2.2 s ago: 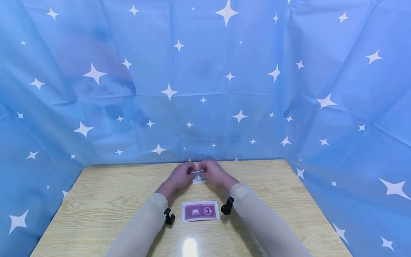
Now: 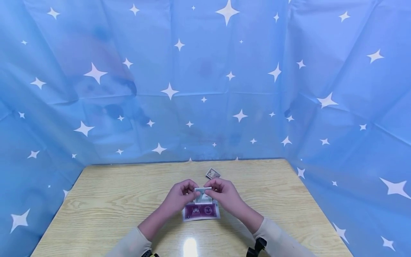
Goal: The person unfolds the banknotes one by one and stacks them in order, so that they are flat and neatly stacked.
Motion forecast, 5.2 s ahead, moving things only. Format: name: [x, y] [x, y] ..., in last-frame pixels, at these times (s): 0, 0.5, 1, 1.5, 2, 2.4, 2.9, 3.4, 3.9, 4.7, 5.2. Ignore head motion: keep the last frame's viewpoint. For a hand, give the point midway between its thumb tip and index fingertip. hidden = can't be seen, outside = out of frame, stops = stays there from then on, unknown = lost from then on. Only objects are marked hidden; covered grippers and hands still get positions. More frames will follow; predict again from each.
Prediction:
gray-green banknote: [203, 196] [203, 197] [202, 196] [202, 197] [202, 196] [203, 196] [204, 197] [207, 198] [204, 197] [203, 204] [201, 209]
left hand: [204, 193] [204, 193] [203, 191] [204, 192] [203, 188] [204, 191] [203, 192] [202, 192] [197, 192] [196, 200] [195, 203]
right hand: [209, 190] [210, 191] [210, 190] [212, 194] [213, 193] [214, 193] [214, 193] [212, 193] [214, 191] [217, 198] [215, 203]

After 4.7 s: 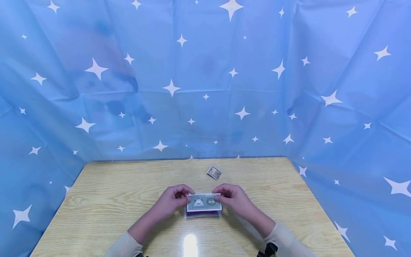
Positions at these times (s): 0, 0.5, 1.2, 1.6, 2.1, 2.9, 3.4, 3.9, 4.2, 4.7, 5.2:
left hand: [197, 198] [196, 201] [196, 201] [196, 203] [195, 204] [195, 203] [200, 190] [213, 172] [217, 169] [218, 170] [218, 174]
right hand: [218, 196] [216, 201] [215, 201] [215, 203] [215, 203] [216, 201] [224, 192] [225, 177] [224, 174] [222, 175] [221, 175]

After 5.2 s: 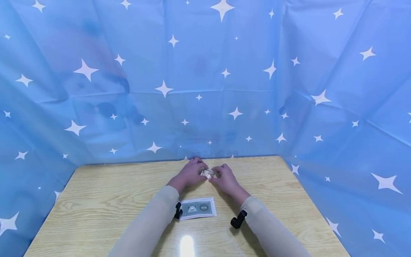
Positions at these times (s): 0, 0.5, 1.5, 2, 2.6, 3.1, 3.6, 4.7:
tan banknote: [207, 173] [208, 174] [206, 176] [204, 179] [198, 188] [195, 194] stops
left hand: [213, 174] [212, 175] [211, 173] [209, 175] [203, 184] [199, 190] stops
right hand: [215, 175] [215, 175] [214, 173] [212, 176] [206, 185] [203, 190] stops

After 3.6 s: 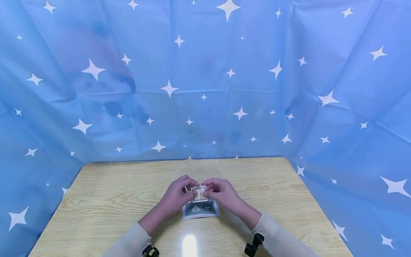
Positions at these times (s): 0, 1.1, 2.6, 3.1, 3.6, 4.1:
tan banknote: [200, 193] [200, 193] [202, 194] [201, 195] [201, 198] [200, 204]
left hand: [203, 190] [203, 189] [199, 190] [197, 191] [196, 195] [196, 200]
right hand: [207, 190] [206, 189] [209, 189] [214, 189] [216, 191] [215, 198]

